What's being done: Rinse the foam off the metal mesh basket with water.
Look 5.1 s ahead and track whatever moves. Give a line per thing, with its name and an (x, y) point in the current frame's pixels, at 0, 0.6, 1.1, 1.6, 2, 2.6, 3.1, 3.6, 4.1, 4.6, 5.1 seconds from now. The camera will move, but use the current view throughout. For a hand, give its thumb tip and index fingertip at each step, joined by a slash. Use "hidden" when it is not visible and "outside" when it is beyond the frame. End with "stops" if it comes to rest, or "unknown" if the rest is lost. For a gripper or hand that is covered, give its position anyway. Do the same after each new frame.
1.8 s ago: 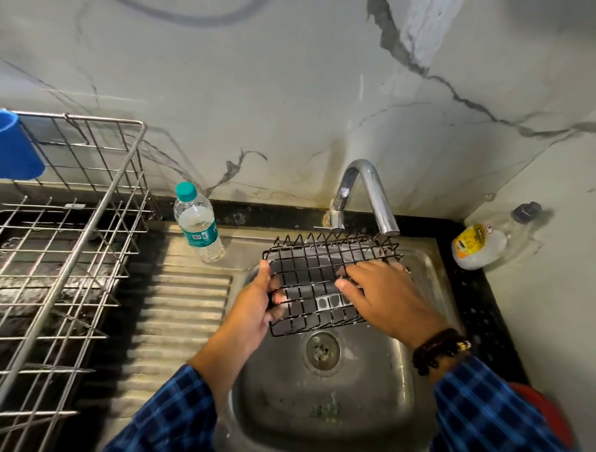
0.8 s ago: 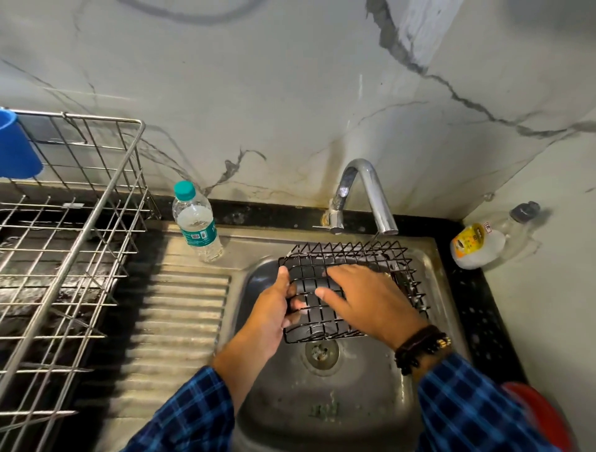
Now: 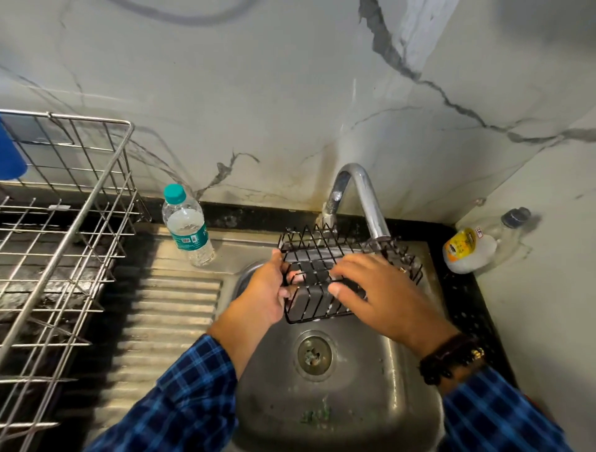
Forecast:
black wire mesh basket: (349, 273) (363, 267) (348, 272) (323, 279) (319, 288) (317, 289) (327, 290) (349, 286) (315, 276) (331, 257) (318, 292)
left hand: (280, 250)/(293, 267) (300, 239)/(315, 258) (277, 254)/(293, 272) (255, 258)/(266, 277) (253, 264)/(265, 286) (252, 265)/(264, 276) (265, 266)/(274, 285) (281, 261)/(294, 277) (246, 248)/(259, 264) (260, 233)/(266, 253) (253, 268)/(261, 279)
right hand: (330, 286)/(329, 278) (346, 280)/(358, 284) (315, 278)/(343, 292) (331, 271)/(320, 259) (348, 262)/(344, 267) (351, 264)/(362, 235) (362, 266)/(377, 241) (341, 275)/(348, 245) (364, 264)/(383, 255) (351, 255)/(378, 230) (351, 278)/(352, 266)

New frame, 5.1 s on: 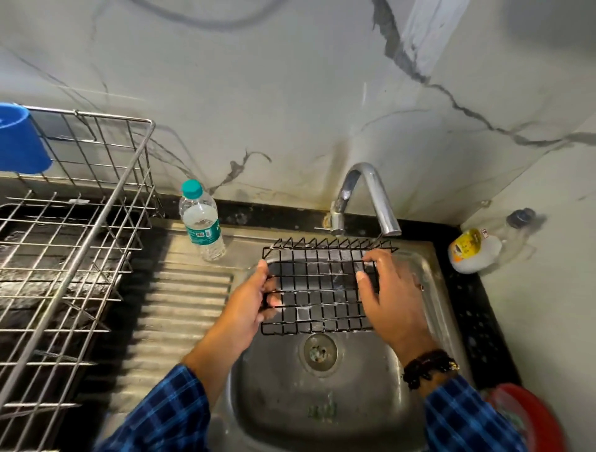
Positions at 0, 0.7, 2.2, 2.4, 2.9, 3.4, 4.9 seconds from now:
black wire mesh basket: (328, 286) (352, 274) (347, 282) (342, 297) (344, 289) (359, 293) (370, 285)
left hand: (265, 262)/(273, 272) (286, 244)/(293, 269) (289, 248)/(299, 270) (280, 261)/(292, 283) (345, 268)/(355, 256) (367, 270)/(355, 276) (362, 261)/(372, 252)
right hand: (361, 273)/(361, 261) (379, 278)/(378, 256) (313, 321)/(320, 313) (305, 333)/(311, 325) (316, 337)/(319, 331) (333, 347)/(335, 335) (337, 333)/(334, 311)

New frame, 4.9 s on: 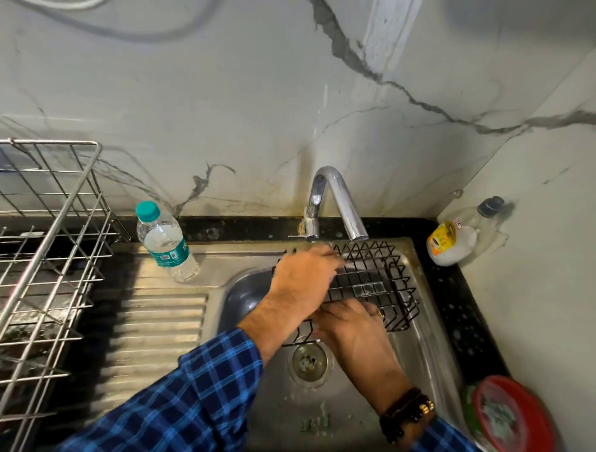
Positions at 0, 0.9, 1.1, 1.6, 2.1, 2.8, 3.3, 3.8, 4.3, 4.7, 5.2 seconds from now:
black wire mesh basket: (346, 292) (349, 292) (338, 295) (309, 289) (335, 269) (347, 269) (352, 280) (338, 299) (330, 316) (314, 313) (336, 334)
left hand: (336, 268)/(346, 257) (348, 252)/(329, 252) (327, 258)/(327, 245) (293, 242)/(295, 242) (316, 225)/(325, 226) (320, 227)/(327, 229) (331, 242)/(339, 240) (312, 261)/(305, 272) (313, 292)/(287, 315) (295, 302)/(281, 333) (304, 317)/(300, 346)
right hand: (318, 345)/(313, 322) (312, 336)/(311, 316) (303, 338)/(302, 320) (328, 277)/(331, 266) (346, 262)/(339, 258) (323, 288)/(314, 274) (324, 338)/(333, 320) (360, 346)/(355, 354) (377, 319)/(370, 282) (337, 265)/(347, 243) (327, 244)/(338, 237)

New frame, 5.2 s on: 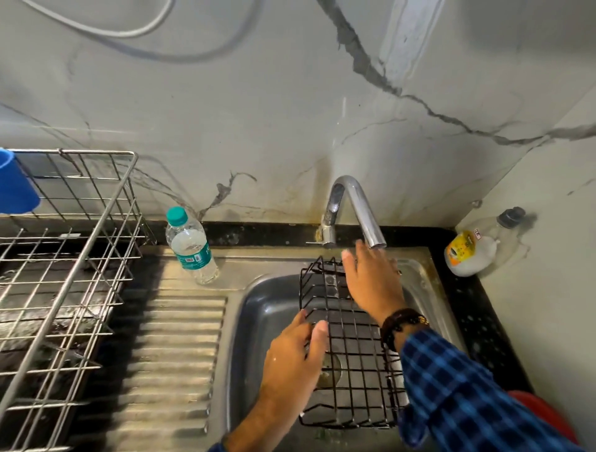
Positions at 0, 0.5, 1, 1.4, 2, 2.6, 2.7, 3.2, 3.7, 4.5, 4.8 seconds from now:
black wire mesh basket: (352, 340) (358, 332) (362, 337) (358, 348) (333, 286) (335, 288) (334, 293) (357, 301) (340, 311) (378, 307) (368, 294)
left hand: (322, 322)/(317, 351) (326, 319)/(318, 349) (326, 321)/(330, 339) (330, 327)/(325, 353) (314, 280)/(309, 279) (286, 264)/(283, 273) (294, 264)/(288, 279) (288, 256)/(307, 282) (289, 275)/(290, 289) (399, 267)/(380, 260) (368, 251)/(353, 268)
right hand: (345, 251)/(355, 245) (343, 258)/(357, 236) (340, 293)/(353, 253) (355, 273)/(360, 257) (395, 241)/(378, 260) (409, 248)/(383, 263) (393, 250)/(398, 253) (328, 270)/(326, 275) (358, 268)/(374, 299) (405, 264)/(409, 290) (392, 246)/(406, 270)

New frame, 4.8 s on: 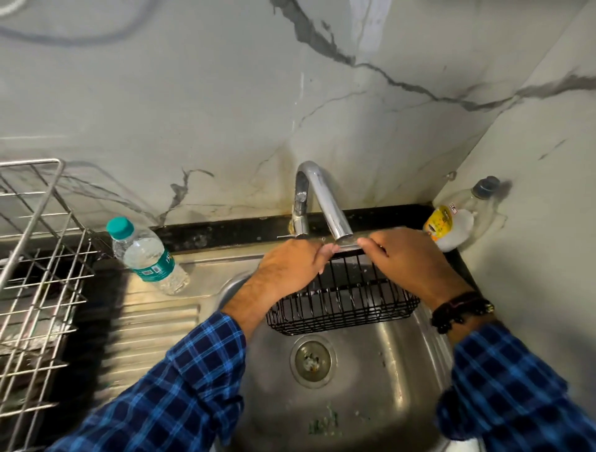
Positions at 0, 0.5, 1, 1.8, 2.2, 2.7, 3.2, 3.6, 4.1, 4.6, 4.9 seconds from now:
black wire mesh basket: (343, 287) (294, 299) (316, 288) (327, 293) (325, 287) (327, 295) (331, 293) (327, 287) (321, 286) (320, 295) (318, 292)
left hand: (337, 241)/(325, 261) (325, 243)/(314, 262) (307, 231)/(306, 261) (286, 238)/(297, 267) (291, 263)/(280, 286) (315, 250)/(320, 263) (310, 230)/(315, 258) (302, 245)/(301, 276) (285, 238)/(289, 261) (325, 249)/(324, 272) (259, 224)/(287, 260)
right hand: (362, 233)/(380, 257) (324, 235)/(324, 252) (319, 248)/(326, 271) (341, 244)/(338, 261) (348, 239)/(355, 258) (342, 230)/(340, 246) (342, 230)/(359, 249) (348, 239)/(339, 249) (338, 248)/(340, 267) (342, 229)/(341, 253) (368, 233)/(356, 249)

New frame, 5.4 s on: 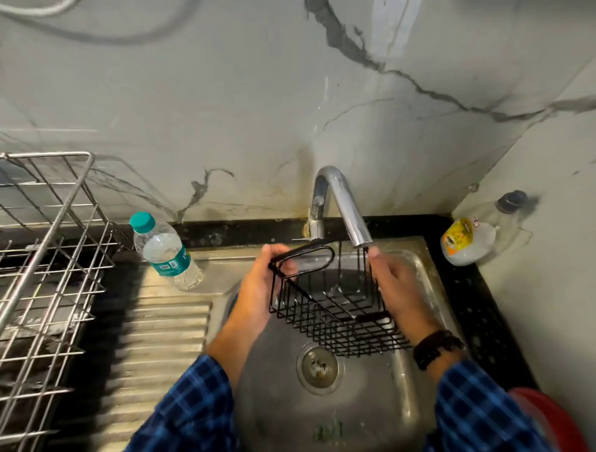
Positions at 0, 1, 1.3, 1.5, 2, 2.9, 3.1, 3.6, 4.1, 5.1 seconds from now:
black wire mesh basket: (335, 300) (379, 319) (354, 308) (352, 317) (373, 301) (382, 287) (373, 283) (383, 275) (391, 283) (390, 298)
left hand: (267, 247)/(291, 255) (298, 287)/(310, 310) (286, 288)/(291, 310) (282, 297)/(286, 318) (296, 276)/(310, 283) (306, 289)/(319, 282) (299, 288)/(310, 280) (307, 283)/(316, 275) (314, 283)/(328, 277) (306, 289)/(322, 283)
right hand: (369, 246)/(361, 272) (303, 351)/(298, 304) (373, 276)/(375, 247) (398, 284)/(402, 279) (427, 269)/(426, 282) (451, 263)/(443, 268) (439, 253)/(432, 255) (448, 236)/(441, 237) (463, 248)/(453, 248) (481, 282)/(469, 272)

